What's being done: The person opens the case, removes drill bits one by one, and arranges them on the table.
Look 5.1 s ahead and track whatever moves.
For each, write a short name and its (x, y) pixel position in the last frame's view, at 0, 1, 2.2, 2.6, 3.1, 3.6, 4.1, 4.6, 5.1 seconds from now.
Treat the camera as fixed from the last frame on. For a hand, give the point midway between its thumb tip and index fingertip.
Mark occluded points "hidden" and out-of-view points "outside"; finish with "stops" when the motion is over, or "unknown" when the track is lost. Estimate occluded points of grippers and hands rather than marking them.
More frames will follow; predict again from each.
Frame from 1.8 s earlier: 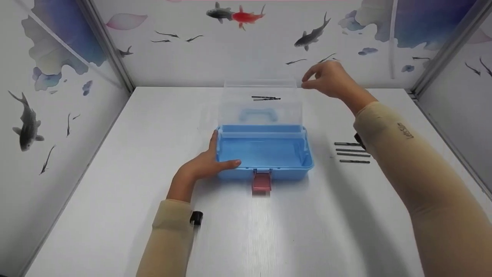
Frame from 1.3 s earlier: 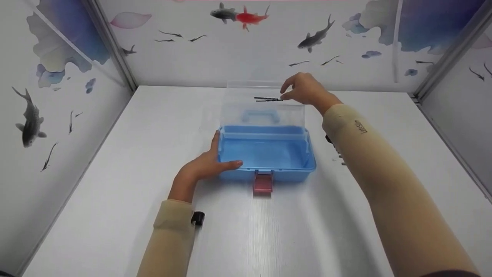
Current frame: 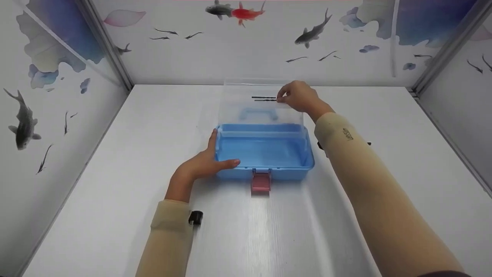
thin dark twist drill bit: (268, 100) (267, 100) (287, 90) (307, 90) (343, 110) (368, 151) (368, 164) (357, 165) (357, 167)
right hand: (282, 102) (281, 102) (304, 94) (325, 95) (361, 115) (385, 154) (384, 167) (372, 167) (370, 170)

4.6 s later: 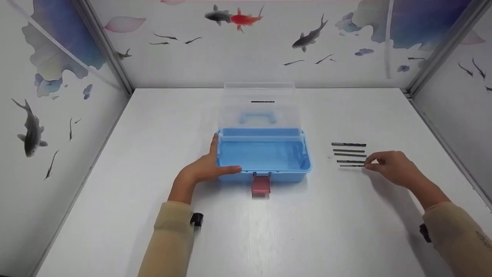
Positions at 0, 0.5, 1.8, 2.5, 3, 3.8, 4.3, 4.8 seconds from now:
right hand: (367, 168) (365, 170) (367, 163) (347, 123) (324, 107) (282, 99) (271, 104) (270, 106)

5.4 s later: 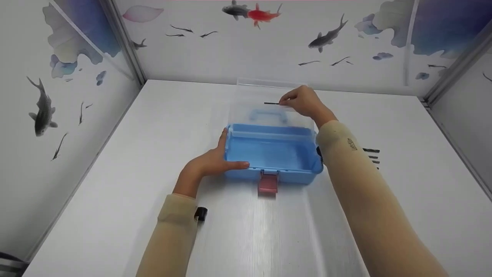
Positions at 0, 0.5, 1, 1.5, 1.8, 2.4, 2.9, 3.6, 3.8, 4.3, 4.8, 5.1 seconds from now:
short thin black drill bit: (275, 103) (278, 97) (295, 87) (311, 86) (315, 90) (326, 101) (334, 114) (347, 132) (351, 138) (359, 154) (364, 170) (364, 176)
right hand: (284, 106) (286, 102) (304, 91) (319, 91) (324, 96) (335, 106) (345, 119) (359, 137) (362, 142) (368, 157) (374, 174) (374, 179)

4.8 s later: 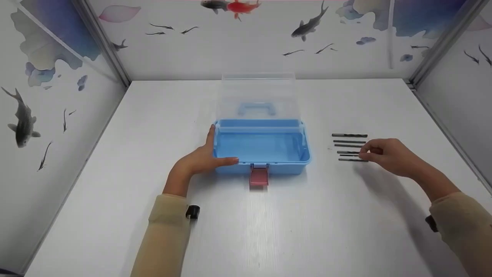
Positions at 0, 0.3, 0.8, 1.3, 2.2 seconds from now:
short thin black drill bit: (351, 155) (351, 161) (352, 168) stops
right hand: (362, 158) (362, 164) (362, 170) stops

